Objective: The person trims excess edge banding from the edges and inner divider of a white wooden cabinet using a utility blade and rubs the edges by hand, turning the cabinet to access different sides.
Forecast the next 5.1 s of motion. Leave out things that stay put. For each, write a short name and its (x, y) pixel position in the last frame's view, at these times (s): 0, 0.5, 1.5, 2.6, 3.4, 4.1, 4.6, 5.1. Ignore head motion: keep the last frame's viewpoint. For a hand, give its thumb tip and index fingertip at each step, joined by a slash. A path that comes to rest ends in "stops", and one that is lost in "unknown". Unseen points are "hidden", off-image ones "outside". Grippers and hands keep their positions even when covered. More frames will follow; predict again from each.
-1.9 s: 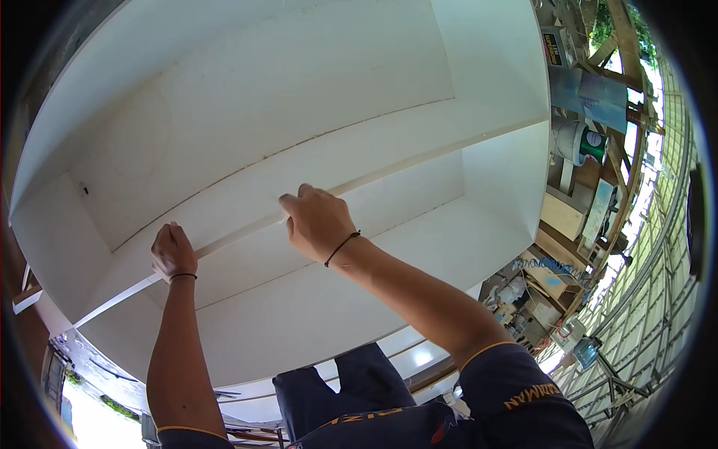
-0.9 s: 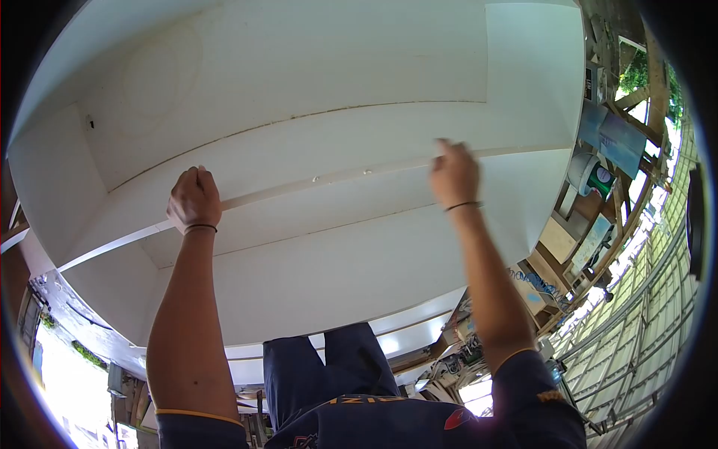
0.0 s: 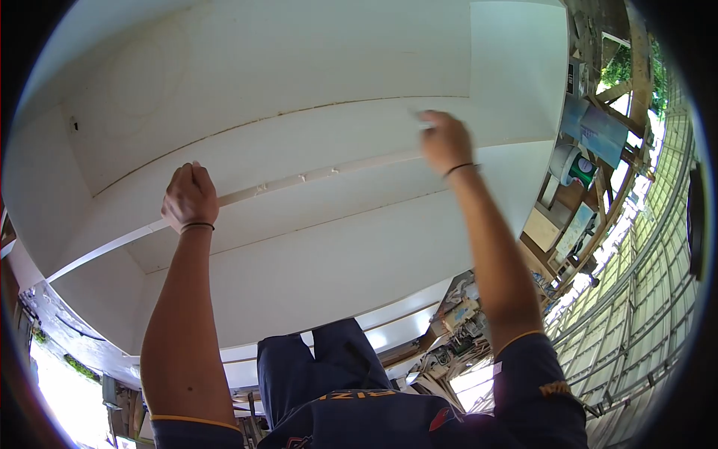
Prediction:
small metal utility blade: (417, 114) (392, 123) (249, 174) (205, 190) (219, 191) (389, 271) stops
left hand: (196, 164)/(197, 181) (196, 163)/(198, 179) (195, 160)/(199, 170) (118, 190)/(125, 200) (112, 187)/(119, 191) (184, 203)/(178, 190) (137, 221)/(137, 218) (120, 239)/(120, 236)
right hand: (429, 128)/(425, 116) (406, 137)/(396, 122) (267, 190)/(267, 185) (213, 204)/(210, 187) (231, 209)/(227, 188) (388, 282)/(390, 276) stops

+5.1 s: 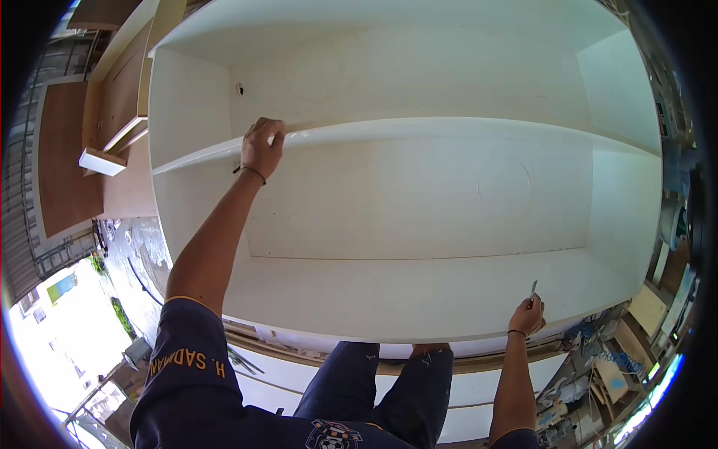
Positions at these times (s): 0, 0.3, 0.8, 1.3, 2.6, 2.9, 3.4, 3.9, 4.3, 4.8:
small metal utility blade: (533, 290) (534, 289) (500, 103) (268, 129) (267, 121) (378, 174) (564, 308) (590, 283) (587, 283) (659, 174)
left hand: (280, 131)/(282, 128) (317, 121)/(318, 118) (211, 124)/(211, 136) (213, 127)/(214, 137) (209, 124)/(213, 130) (215, 122)/(220, 130) (398, 107)/(391, 108) (608, 132)/(602, 131) (546, 94)/(531, 96) (528, 87)/(520, 100)
right hand: (529, 300)/(532, 295) (530, 300)/(534, 296) (507, 118)/(505, 101) (269, 138)/(273, 132) (268, 131)/(275, 132) (386, 197)/(382, 183) (558, 318)/(564, 310) (589, 289)/(591, 282) (585, 289)/(589, 281) (660, 186)/(660, 180)

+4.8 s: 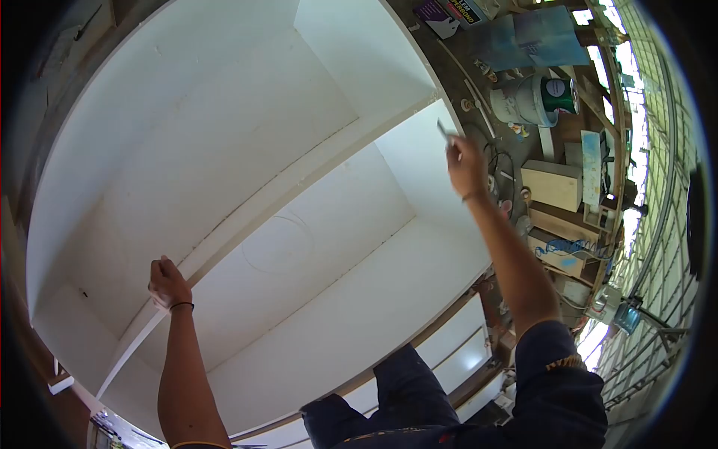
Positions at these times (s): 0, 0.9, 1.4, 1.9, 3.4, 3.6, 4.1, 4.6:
small metal utility blade: (443, 130) (301, 133) (425, 88) (424, 86) (388, 108) (279, 192) (355, 139) (376, 110)
right hand: (451, 148)/(448, 139) (315, 146)/(299, 131) (439, 95)/(426, 87) (442, 86)/(429, 82) (400, 115)/(390, 108) (300, 189)/(286, 185) (383, 120)/(367, 120) (385, 117)/(376, 115)

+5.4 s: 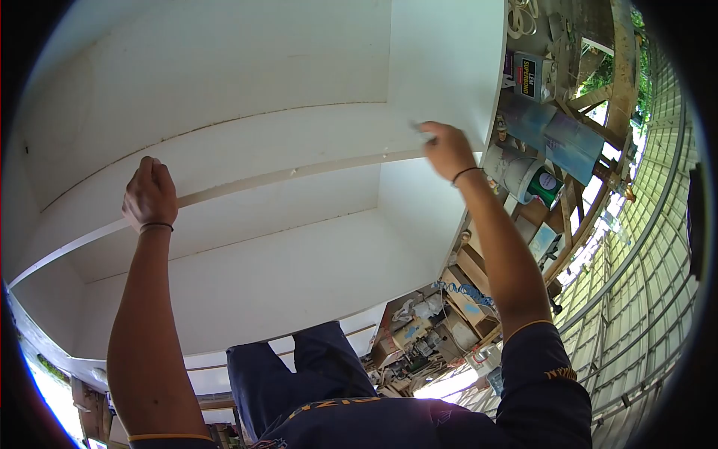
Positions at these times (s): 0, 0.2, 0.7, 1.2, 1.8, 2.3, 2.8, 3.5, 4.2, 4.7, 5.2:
small metal utility blade: (418, 128) (480, 134) (283, 160) (289, 155) (222, 177) (186, 186) (477, 129) (365, 134) hidden hidden hidden
left hand: (156, 161)/(157, 170) (156, 162)/(156, 169) (156, 162)/(158, 169) (158, 163)/(160, 171) (156, 162)/(159, 166) (154, 162)/(156, 167) (150, 157)/(151, 163) (166, 156)/(165, 163) (64, 206)/(68, 215) stops
right hand: (431, 142)/(422, 128) (490, 148)/(485, 134) (291, 174)/(287, 154) (294, 170)/(292, 149) (258, 179)/(252, 165) (203, 204)/(200, 198) (484, 147)/(480, 131) (373, 150)/(369, 137) (231, 181)/(227, 162) (239, 170)/(249, 170) (246, 171)/(256, 169)

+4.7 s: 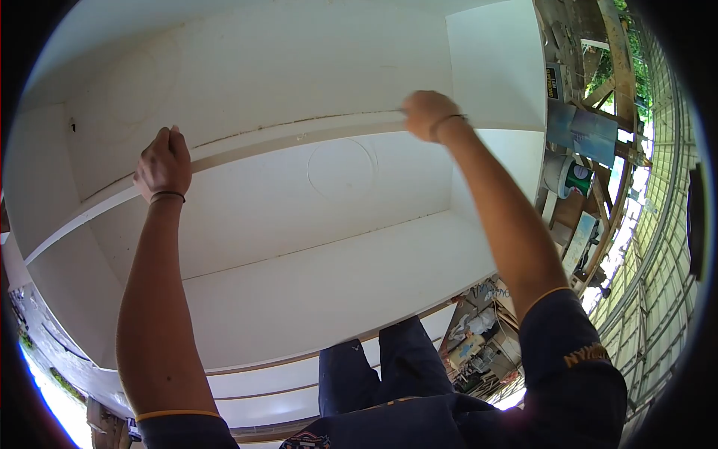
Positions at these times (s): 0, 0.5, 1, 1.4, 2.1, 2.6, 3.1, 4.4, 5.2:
small metal utility blade: hidden hidden (410, 244) (447, 327) (418, 341) (263, 390) (121, 386) (88, 363) (85, 362)
left hand: (175, 129)/(172, 147) (177, 126)/(174, 142) (173, 113)/(161, 125) (288, 234)/(274, 212) (235, 369)/(227, 365) (219, 377)/(205, 370) (147, 376)/(141, 367) (121, 365)/(117, 365) (122, 366)/(117, 366)
right hand: (411, 119)/(414, 123) (420, 118)/(423, 121) (418, 261)/(411, 246) (443, 336)/(446, 327) (417, 351)/(418, 337) (269, 397)/(261, 386) (124, 390)/(124, 385) (86, 364)/(85, 365) (83, 365)/(82, 364)

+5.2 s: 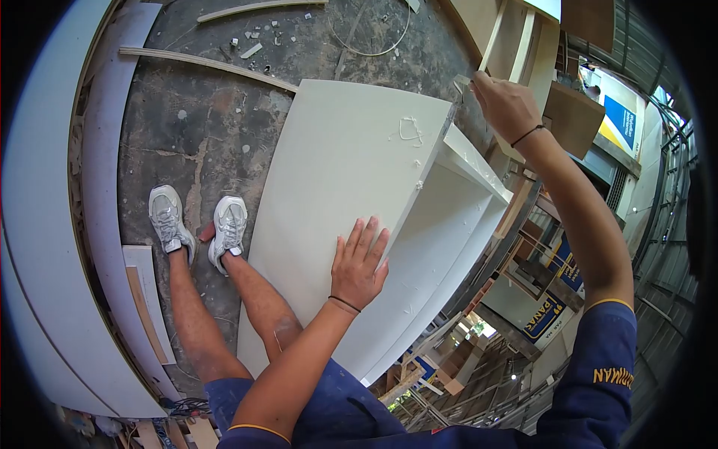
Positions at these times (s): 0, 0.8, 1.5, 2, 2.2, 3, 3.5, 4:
small metal utility blade: (463, 81) (427, 132) (434, 113) (467, 81) (436, 110) (448, 87) (427, 135) (460, 87)
right hand: (480, 89)/(480, 87) (444, 134)/(451, 131) (454, 113)/(456, 111) (479, 86)/(484, 86) (455, 113)/(456, 109) (461, 99)/(467, 95) (445, 140)/(449, 138) (474, 91)/(473, 90)

